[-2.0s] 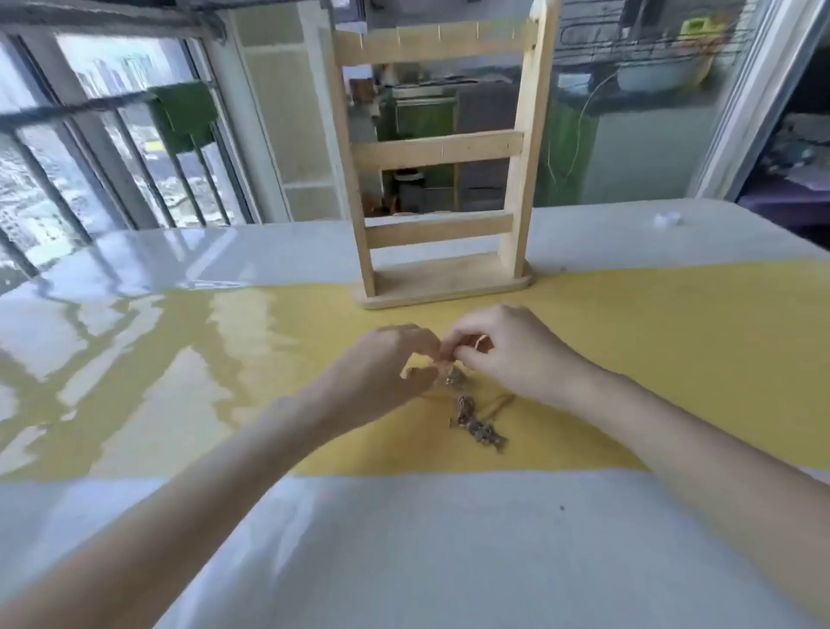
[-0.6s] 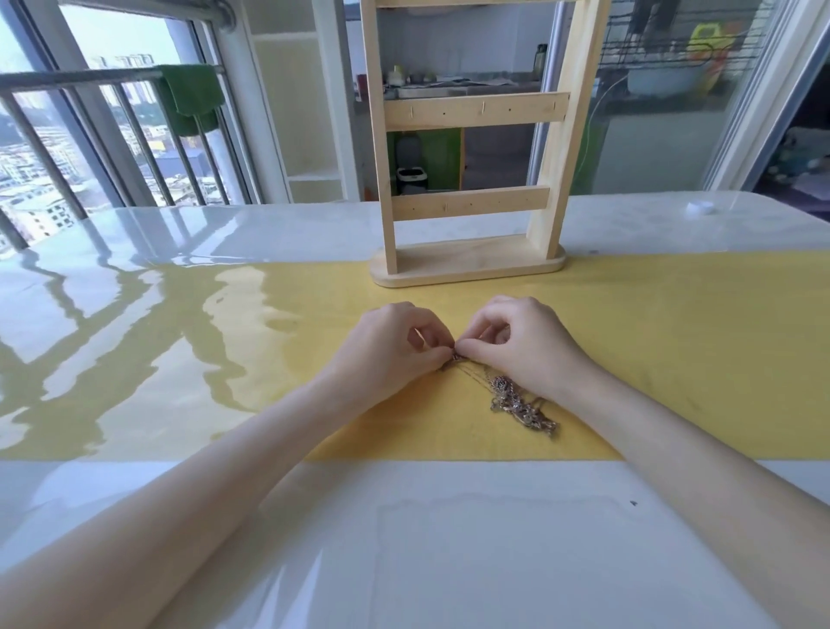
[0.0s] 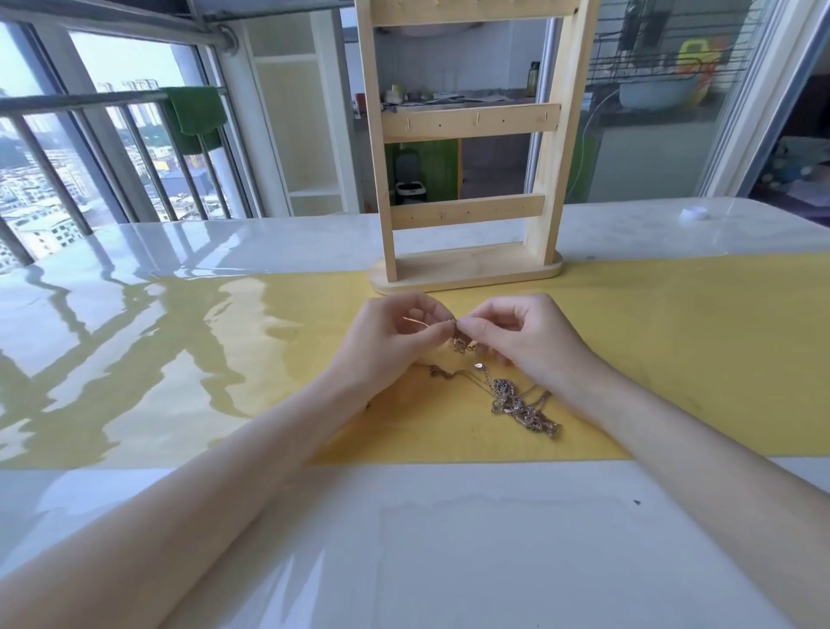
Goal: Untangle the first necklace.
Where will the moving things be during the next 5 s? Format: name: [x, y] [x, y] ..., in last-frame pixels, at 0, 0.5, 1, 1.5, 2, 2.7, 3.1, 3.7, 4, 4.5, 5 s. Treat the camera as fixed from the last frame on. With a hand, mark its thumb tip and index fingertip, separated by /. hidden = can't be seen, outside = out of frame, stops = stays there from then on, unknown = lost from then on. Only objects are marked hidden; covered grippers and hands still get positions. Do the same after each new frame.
thin metal chain necklace: [460, 341] [458, 346] [462, 341] [478, 346] [458, 338] [475, 347] [472, 346] [455, 339] [447, 340] [453, 340] [458, 343]
left hand: [454, 325]/[452, 332] [453, 322]/[448, 320] [456, 315]/[455, 312] [469, 325]/[464, 297] [455, 308]/[457, 286] [468, 321]/[461, 290] [463, 325]/[464, 291] [446, 303]/[441, 286] [451, 302]/[437, 290] [450, 293]/[446, 272] [462, 319]/[456, 286]
right hand: [454, 322]/[455, 332] [463, 317]/[456, 314] [457, 318]/[456, 330] [462, 316]/[464, 334] [463, 313]/[464, 314] [465, 309]/[463, 297] [464, 310]/[454, 293] [441, 315]/[440, 301] [437, 315]/[445, 289] [450, 303]/[451, 273] [459, 324]/[457, 294]

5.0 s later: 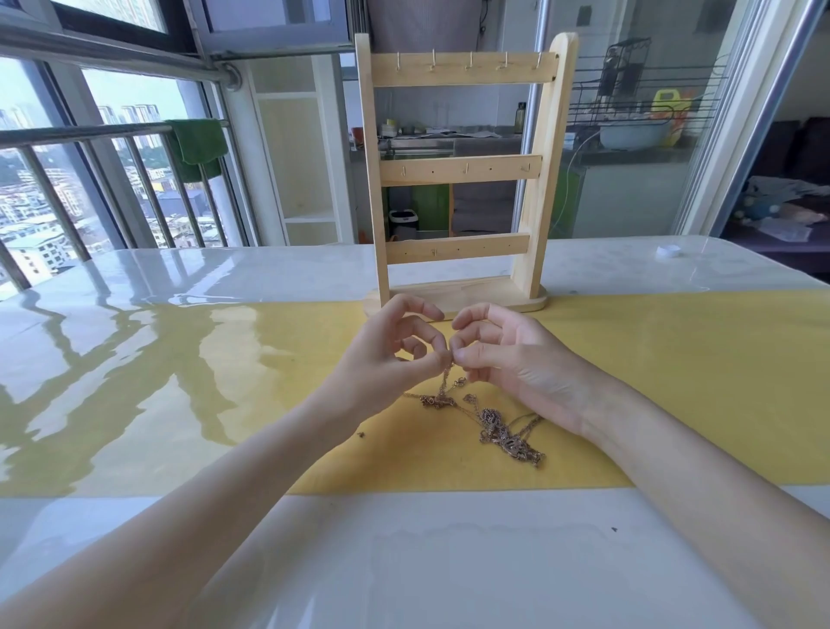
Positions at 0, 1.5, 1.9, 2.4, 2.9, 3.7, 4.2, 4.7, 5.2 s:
thin metal chain necklace: [447, 376] [458, 384] [453, 383] [453, 383] [450, 387] [466, 389] [460, 391] [446, 386] [449, 386]
left hand: [451, 353]/[445, 322] [452, 374]/[448, 336] [451, 364]/[442, 327] [457, 363]/[441, 335] [455, 373]/[450, 344] [465, 377]/[464, 352] [451, 361]/[459, 358] [433, 348]/[440, 352] [438, 349]/[445, 352]
right hand: [448, 358]/[447, 330] [444, 365]/[438, 342] [450, 363]/[441, 328] [451, 362]/[446, 320] [447, 380]/[438, 327] [469, 382]/[431, 329] [457, 367]/[445, 325] [445, 351]/[448, 322] [440, 355]/[447, 324]

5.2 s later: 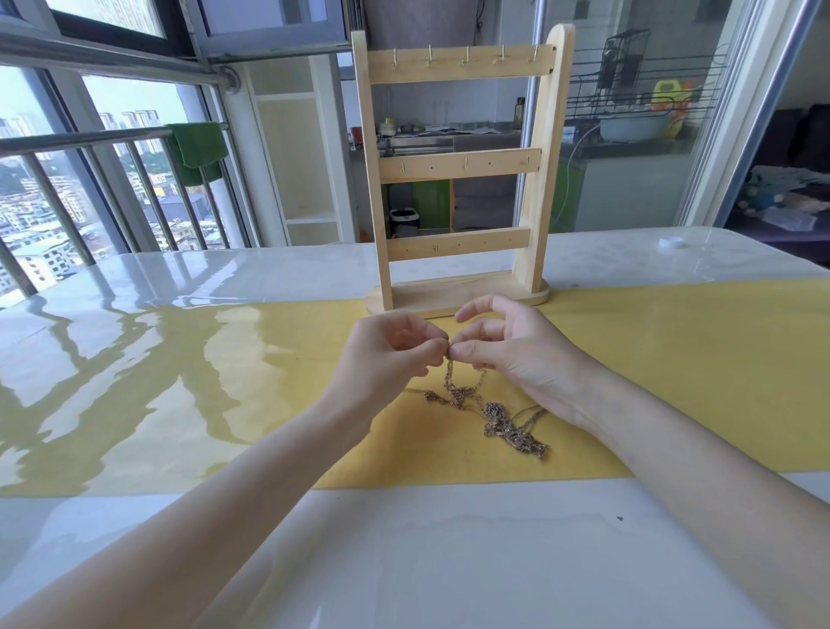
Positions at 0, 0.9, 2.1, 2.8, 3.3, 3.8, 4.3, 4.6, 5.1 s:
right hand: [443, 350]/[450, 319] [446, 350]/[448, 327] [452, 348]/[439, 345] [443, 348]/[452, 357] [452, 345]/[460, 349] [444, 360]/[432, 358] [444, 350]/[453, 354] [445, 342]/[455, 344] [443, 345]/[446, 324]

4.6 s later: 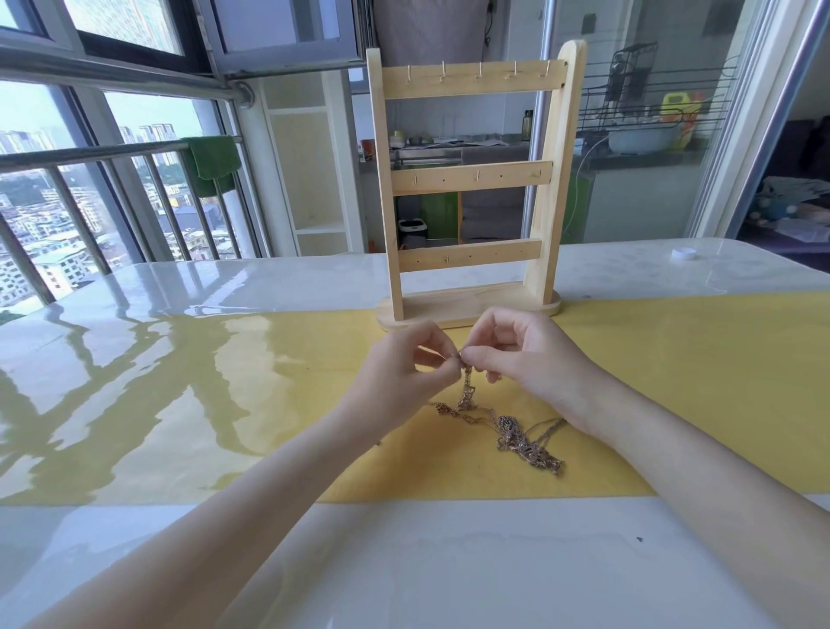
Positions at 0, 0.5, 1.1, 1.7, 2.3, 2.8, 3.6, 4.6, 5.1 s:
thin metal chain necklace: [466, 388] [463, 389] [463, 391] [472, 381] [468, 384] [475, 368] [479, 364] [471, 377] [467, 387]
left hand: [456, 359]/[455, 364] [448, 350]/[452, 357] [447, 347]/[448, 351] [451, 342]/[459, 349] [456, 349]/[458, 363] [462, 354]/[465, 366] [455, 349]/[452, 378] [461, 352]/[451, 347] [458, 349]/[468, 355]
right hand: [456, 354]/[467, 356] [455, 356]/[457, 336] [452, 371]/[447, 355] [460, 355]/[461, 366] [458, 353]/[460, 362] [470, 351]/[470, 357] [468, 348]/[476, 345] [460, 358]/[451, 355] [461, 356]/[456, 362]

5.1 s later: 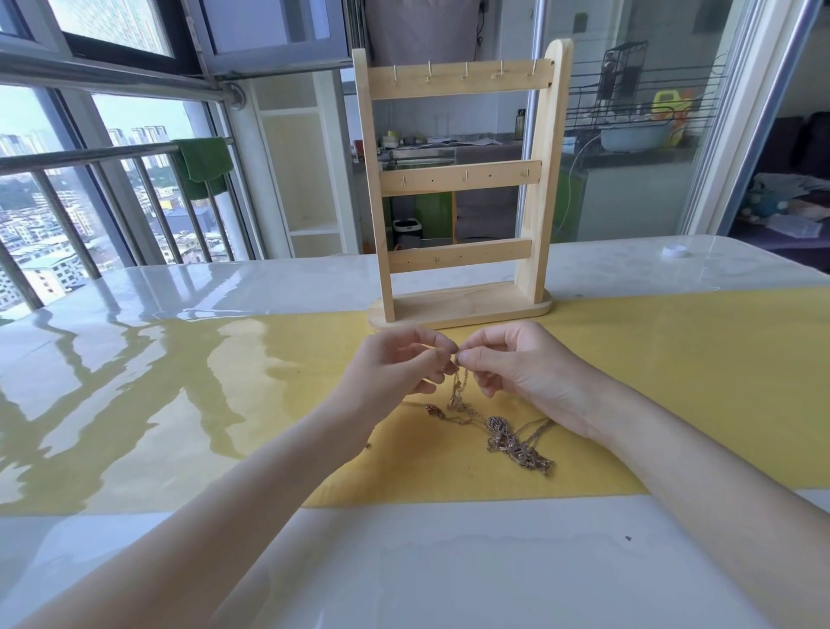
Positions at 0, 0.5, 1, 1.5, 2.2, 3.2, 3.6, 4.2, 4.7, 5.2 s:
thin metal chain necklace: [458, 388] [460, 386] [462, 386] [470, 383] [467, 381] [471, 395] [468, 390] [471, 388] [461, 366] [446, 376]
left hand: [448, 350]/[458, 356] [461, 362]/[463, 367] [461, 352]/[457, 366] [460, 357]/[458, 372] [445, 354]/[435, 352] [463, 367]/[470, 367] [460, 363]/[455, 338] [456, 367]/[460, 357] [446, 354]/[447, 362] [433, 359]/[428, 364]
right hand: [452, 357]/[447, 363] [453, 347]/[453, 357] [457, 342]/[466, 363] [468, 334]/[480, 349] [465, 339]/[474, 334] [458, 366]/[472, 384] [452, 352]/[456, 369] [448, 350]/[456, 368] [464, 351]/[467, 335] [448, 381]/[440, 381]

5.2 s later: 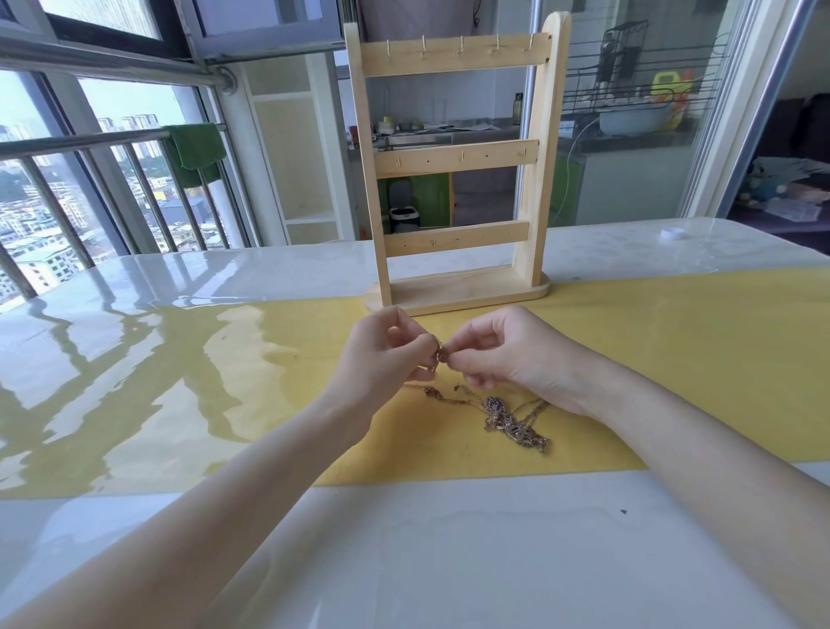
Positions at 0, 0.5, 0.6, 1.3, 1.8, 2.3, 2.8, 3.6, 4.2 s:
thin metal chain necklace: [442, 358] [448, 365] [455, 368] [452, 362] [453, 375] [462, 369] [462, 369] [457, 366] [468, 366]
left hand: [429, 341]/[424, 346] [443, 349]/[438, 350] [445, 352]/[446, 353] [452, 347]/[453, 349] [452, 354]/[447, 344] [438, 350]/[455, 353] [460, 350]/[454, 358] [452, 338]/[450, 345] [453, 353]/[457, 357]
right hand: [445, 362]/[437, 362] [451, 337]/[459, 347] [455, 327]/[458, 335] [455, 329]/[459, 337] [448, 361]/[452, 363] [457, 349]/[460, 356] [455, 349]/[459, 339] [457, 346]/[447, 347] [450, 340]/[457, 360]

